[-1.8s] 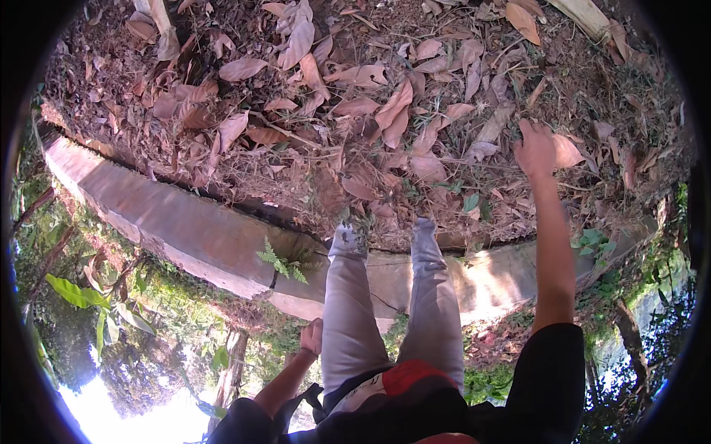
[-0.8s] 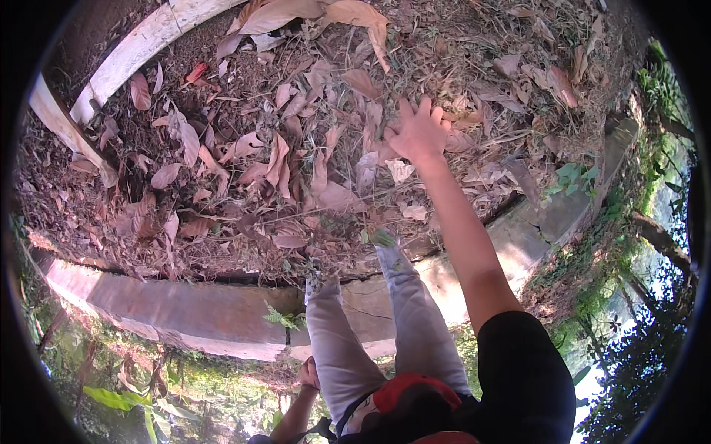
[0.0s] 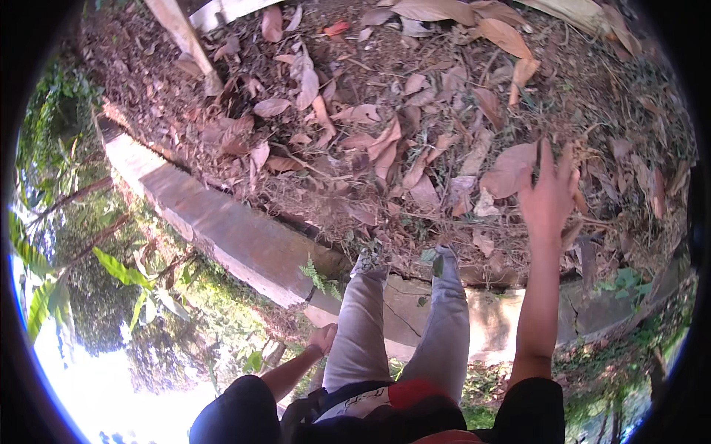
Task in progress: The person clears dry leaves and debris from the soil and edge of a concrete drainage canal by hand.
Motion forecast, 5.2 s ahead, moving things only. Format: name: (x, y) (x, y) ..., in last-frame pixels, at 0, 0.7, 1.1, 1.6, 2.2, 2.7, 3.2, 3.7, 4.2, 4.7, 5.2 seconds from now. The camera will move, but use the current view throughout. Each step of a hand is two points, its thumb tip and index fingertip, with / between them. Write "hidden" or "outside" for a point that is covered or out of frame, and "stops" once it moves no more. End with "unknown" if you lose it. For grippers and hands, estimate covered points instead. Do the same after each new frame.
bunch of dry leaves and debris: (428, 155) (428, 155) (409, 153) (400, 149) (530, 156) (466, 138) (410, 169) (624, 78) (551, 149) (451, 134) (432, 140)
large oval brown leaf: (509, 170) (518, 154) (518, 154) (518, 154) (474, 180) (505, 153) (505, 153) hidden hidden hidden hidden
curved pale twig: (311, 169) (311, 169) (311, 169) (311, 169) (323, 148) (315, 104) (315, 104) hidden hidden hidden hidden
long thin straight stick: hidden hidden hidden hidden hidden hidden hidden hidden (394, 185) (417, 166) (399, 137)
left hand: (336, 326)/(338, 327) (331, 315)/(338, 320) (317, 308)/(326, 312) (313, 304)/(318, 312) (326, 310)/(331, 317) (336, 316)/(342, 323) (334, 312)/(341, 317) (341, 311)/(347, 312) (343, 311)/(346, 316) stops
right hand: (525, 168)/(543, 141) (421, 90)/(450, 62) (375, 134)/(381, 108) (390, 129)/(402, 107) (517, 106)/(523, 96) (343, 240)/(347, 253) (410, 160)/(395, 158) unknown

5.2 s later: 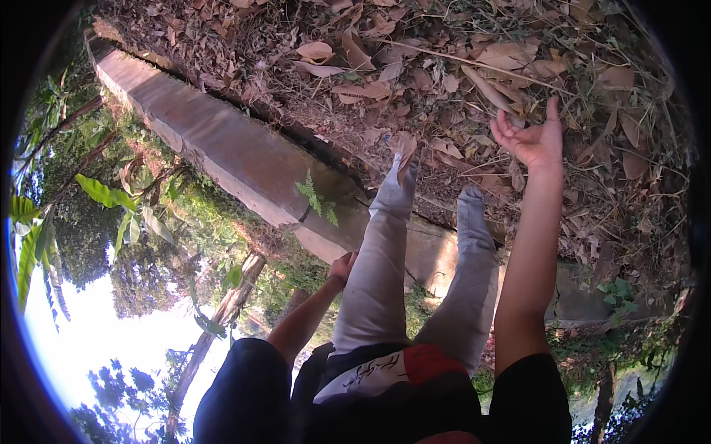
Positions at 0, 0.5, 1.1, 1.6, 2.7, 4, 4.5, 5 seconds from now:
bunch of dry leaves and debris: (517, 83) (598, 90) hidden (682, 196) (646, 138) (322, 20) (322, 20) (303, 1)
long thin straight stick: (478, 64) (523, 77) hidden hidden hidden hidden hidden hidden
left hand: (355, 252)/(354, 257) (349, 250)/(352, 254) (351, 246)/(356, 248) (349, 245)/(352, 246) (339, 233)/(344, 243) (311, 238)/(315, 241) (305, 220)/(319, 233) (303, 219)/(317, 231)
right hand: (551, 96)/(514, 104) (606, 113)/(598, 103) unknown

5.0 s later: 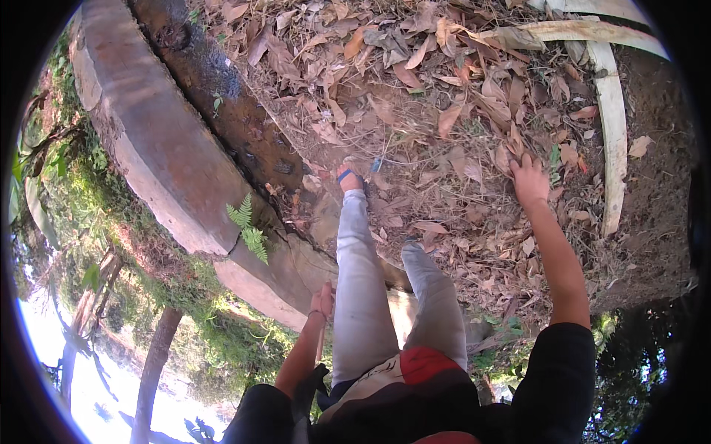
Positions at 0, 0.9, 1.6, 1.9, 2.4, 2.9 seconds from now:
bunch of dry leaves and debris: (505, 128) (501, 75) (543, 213) (574, 225) (552, 192) (552, 192)
tangle of dry grass: (417, 139) (417, 139) (417, 139) (417, 139) (440, 143) (440, 83)
left hand: (327, 282)/(336, 293) (320, 273)/(323, 281) (319, 270)/(322, 280) (316, 268)/(315, 276) stops
right hand: (521, 175)/(516, 166) (474, 82)/(493, 59) (534, 226)/(535, 217) (576, 242)/(588, 233) (472, 142)/(452, 145) (477, 49)/(472, 50)

